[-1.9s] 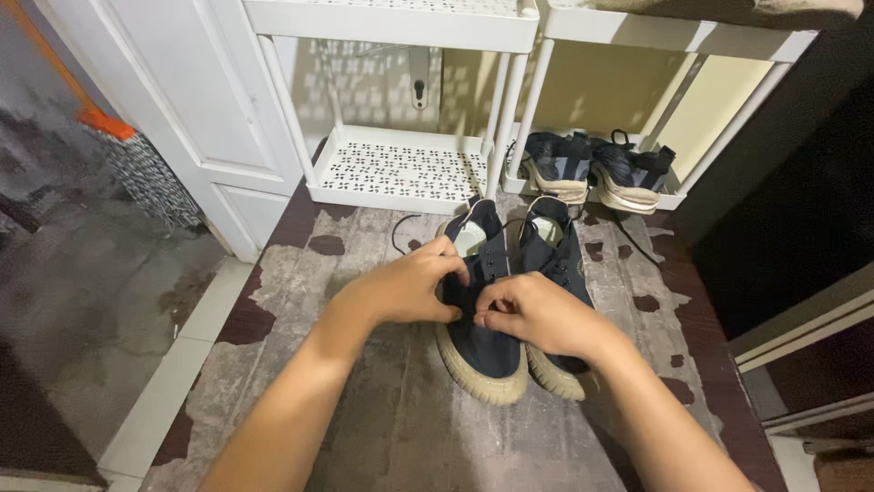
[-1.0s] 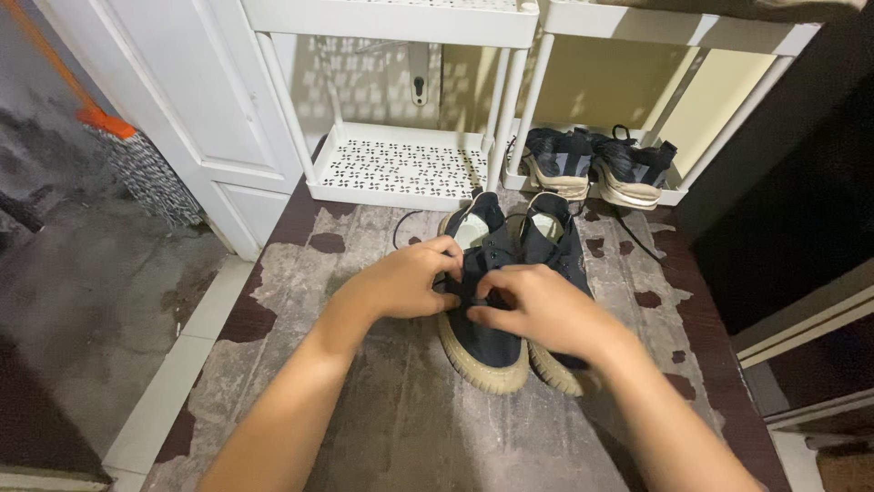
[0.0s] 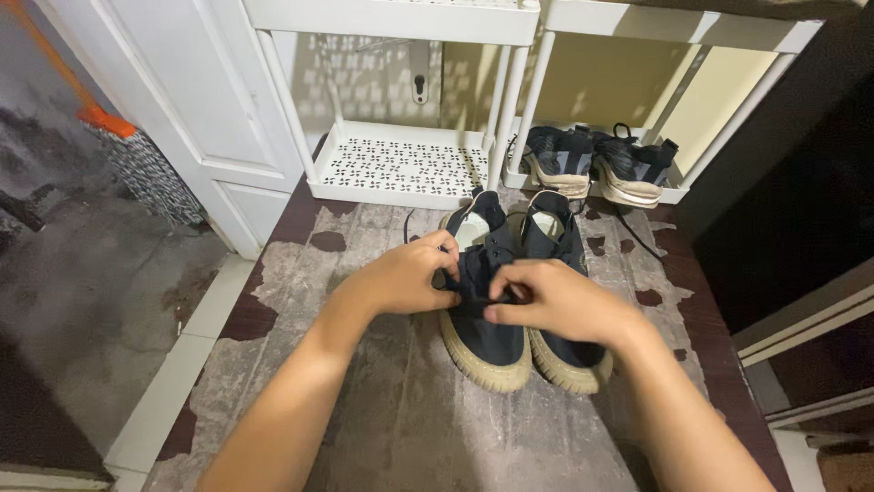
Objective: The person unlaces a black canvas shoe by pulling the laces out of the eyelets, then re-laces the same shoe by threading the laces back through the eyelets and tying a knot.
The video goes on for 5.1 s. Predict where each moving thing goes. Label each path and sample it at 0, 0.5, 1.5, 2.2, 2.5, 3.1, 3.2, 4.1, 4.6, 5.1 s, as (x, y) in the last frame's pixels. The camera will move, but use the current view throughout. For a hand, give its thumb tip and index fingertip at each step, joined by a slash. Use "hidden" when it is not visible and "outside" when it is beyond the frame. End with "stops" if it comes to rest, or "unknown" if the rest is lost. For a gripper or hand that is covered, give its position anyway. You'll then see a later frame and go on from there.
black canvas shoe with tan sole: (485, 294) (484, 292) (486, 293) (484, 293) (485, 294) (485, 293) (483, 294) (455, 286) stops
black shoelace: (481, 303) (469, 296) (475, 300) (464, 295) (459, 292) (471, 290) (470, 290) (471, 286) (501, 285) (488, 292)
left hand: (455, 304)/(454, 283) (453, 303)/(453, 282) (454, 303)/(446, 281) (453, 304)/(448, 281) (449, 303)/(448, 280) (444, 308)/(459, 288) (446, 294)/(455, 285) (435, 284)/(426, 273) (433, 284)/(427, 273) (436, 287)/(432, 280)
right hand: (493, 319)/(502, 303) (471, 317)/(482, 312) (474, 323)/(494, 297) (457, 323)/(473, 297) (461, 324)/(460, 295) (490, 314)/(479, 296) (492, 311)/(478, 295) (459, 303)/(477, 303) (510, 300)/(527, 300) (493, 307)/(505, 299)

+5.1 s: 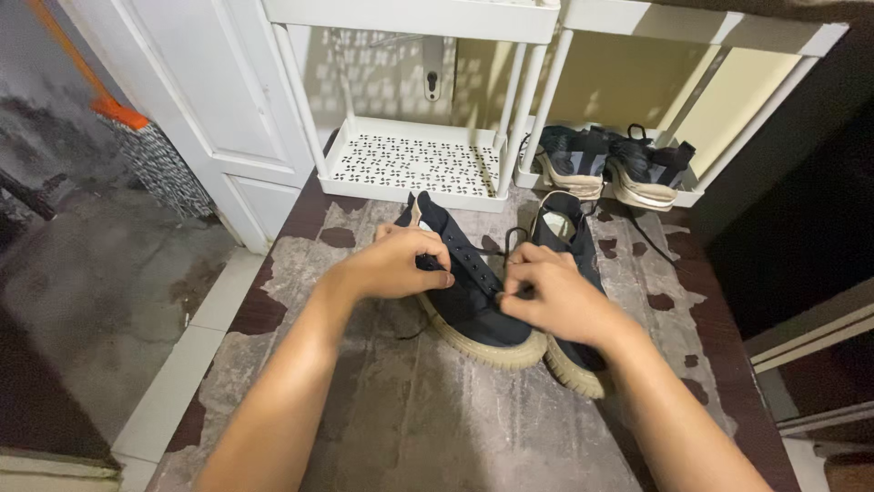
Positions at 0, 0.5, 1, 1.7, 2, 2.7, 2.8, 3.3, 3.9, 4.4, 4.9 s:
black shoelace: (498, 294) (483, 296) (525, 296) (488, 298) (510, 282) (478, 288) (481, 299) (510, 271) (496, 279) (505, 277) (516, 273)
left hand: (447, 287)/(442, 280) (446, 286)/(442, 277) (447, 283)/(440, 277) (443, 284)/(437, 275) (441, 283)/(435, 276) (443, 284)/(437, 276) (443, 284)/(437, 276) (448, 281)/(429, 286) (475, 279)/(451, 279) (500, 276)/(473, 281) (492, 284)/(470, 287)
right hand: (503, 309)/(515, 301) (472, 320)/(480, 310) (544, 314)/(558, 308) (491, 327)/(500, 318) (535, 312)/(542, 310) (468, 326)/(477, 318) (480, 333)/(489, 325) (532, 277)/(549, 275) (503, 294)/(508, 282) (514, 293)/(517, 288) (556, 271)/(565, 271)

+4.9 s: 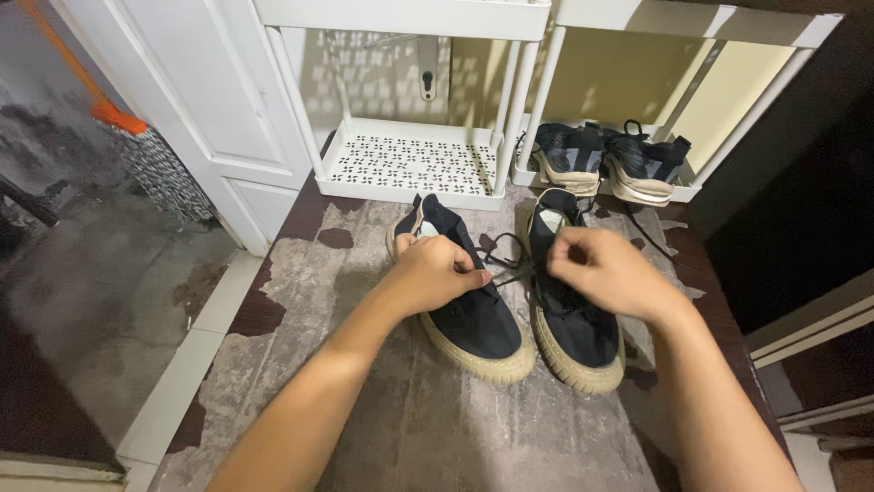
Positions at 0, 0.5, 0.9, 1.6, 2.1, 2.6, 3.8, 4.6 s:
black shoelace: (512, 269) (499, 268) (489, 278) (487, 281) (467, 275) (470, 279) (517, 278) (511, 292)
left hand: (489, 281)/(467, 285) (485, 282)/(470, 282) (484, 282)/(468, 280) (485, 268)/(459, 273) (444, 241)/(435, 239) (454, 247)/(452, 213) (486, 279)/(464, 284) (487, 277)/(463, 284)
right hand: (552, 266)/(561, 266) (522, 279)/(521, 254) (508, 291)/(512, 289) (512, 300)/(511, 285) (493, 305)/(502, 296) (492, 305)/(504, 296) (558, 268)/(557, 262) (521, 291)/(525, 287)

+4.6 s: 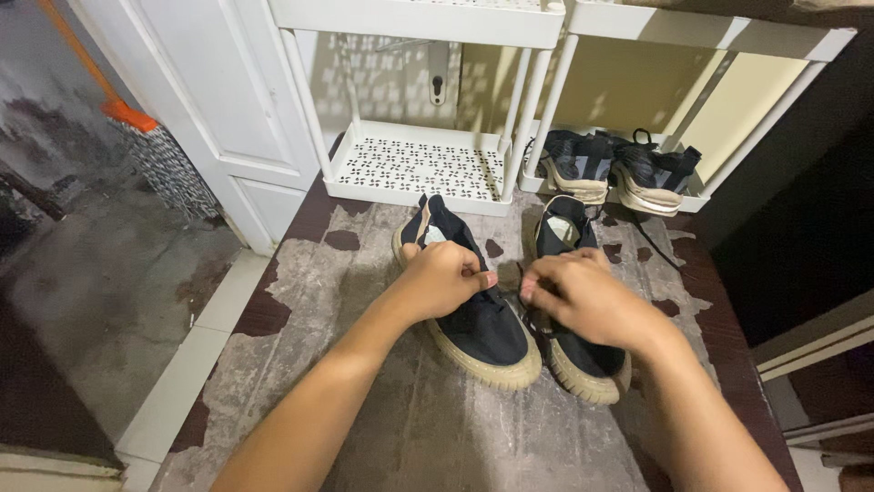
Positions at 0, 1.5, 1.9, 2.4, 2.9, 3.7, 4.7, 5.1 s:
black canvas shoe with tan sole: (466, 295) (466, 295) (464, 292) (463, 295) (464, 294) (468, 281) (391, 204) (359, 188)
black shoelace: (524, 295) (531, 300) (502, 287) (522, 298) (523, 328) stops
left hand: (495, 281)/(471, 287) (496, 279)/(473, 285) (494, 278)/(470, 287) (497, 277)/(476, 284) (437, 238)/(408, 214) (428, 258)/(410, 209) (369, 180)/(361, 161) (419, 224)/(423, 201)
right hand: (530, 295)/(533, 291) (551, 290)/(564, 287) (500, 305)/(500, 273) (525, 298)/(536, 289) (511, 272)/(529, 269) (503, 291)/(508, 287) (422, 226)/(430, 227) (485, 258)/(490, 249)

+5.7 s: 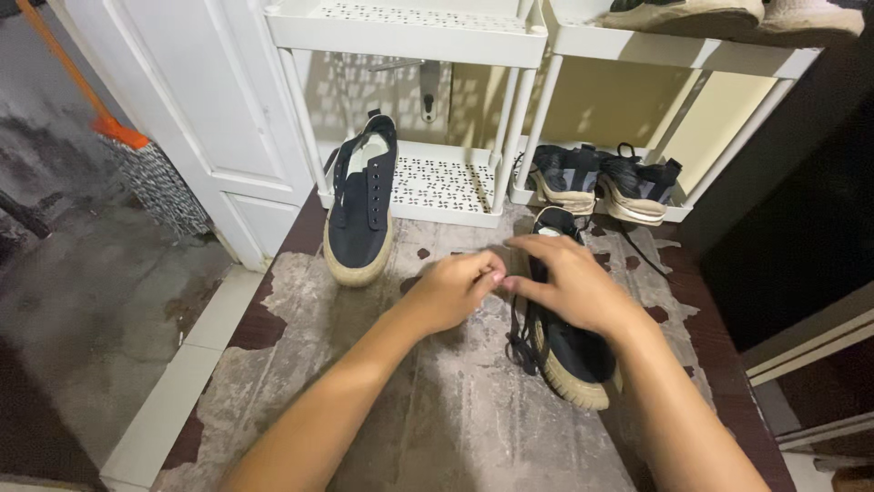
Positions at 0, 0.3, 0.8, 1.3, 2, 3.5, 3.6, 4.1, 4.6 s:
black shoelace: (519, 328) (533, 264) (455, 206) (510, 292) (492, 281) (500, 282) (509, 286) (525, 276) (533, 287)
left hand: (494, 274)/(495, 271) (446, 212)/(450, 197) (282, 180)/(279, 170) (506, 271)/(505, 248) (481, 227)/(489, 234) (431, 205)/(430, 208) (475, 224)/(479, 226) (514, 230)/(519, 218) (514, 238)/(530, 231)
right hand: (509, 279)/(509, 245) (539, 242)/(531, 264) (620, 217)/(615, 242) (513, 277)/(507, 264) (519, 272)/(503, 271) (576, 254)/(556, 232) (562, 247)/(543, 236) (542, 230)/(529, 229) (536, 236)/(524, 254)

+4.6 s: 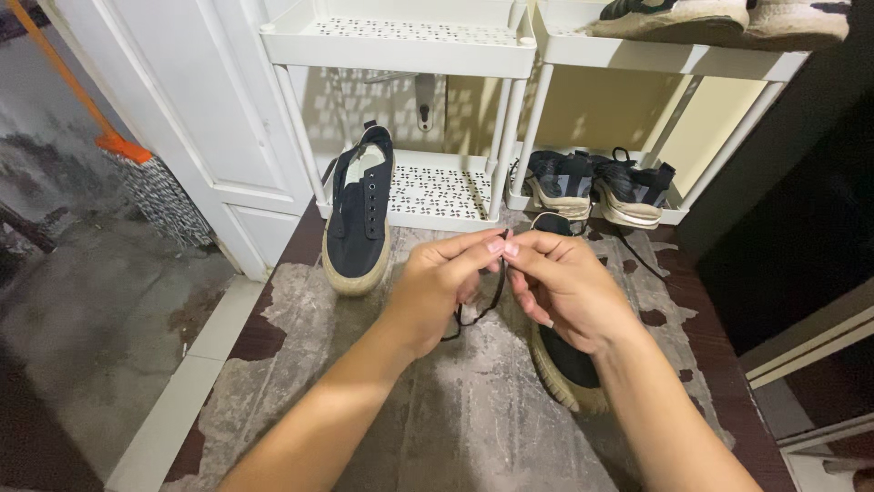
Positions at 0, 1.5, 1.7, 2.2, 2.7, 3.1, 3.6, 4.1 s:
black shoelace: (492, 298) (517, 253) (508, 231) (467, 241) (485, 331) (483, 306) (497, 239) hidden
left hand: (491, 245)/(506, 237) (492, 275)/(495, 303) (427, 257)/(428, 271) (341, 214)/(342, 216) (493, 257)/(499, 263) (492, 259)/(483, 216) (457, 261)/(475, 272) (357, 242)/(348, 237)
right hand: (512, 243)/(502, 261) (581, 199)/(571, 201) (635, 191)/(624, 192) (600, 193)/(590, 195) (512, 291)/(497, 286) (506, 265)/(494, 257) (544, 208)/(533, 202) (369, 171)/(372, 167)

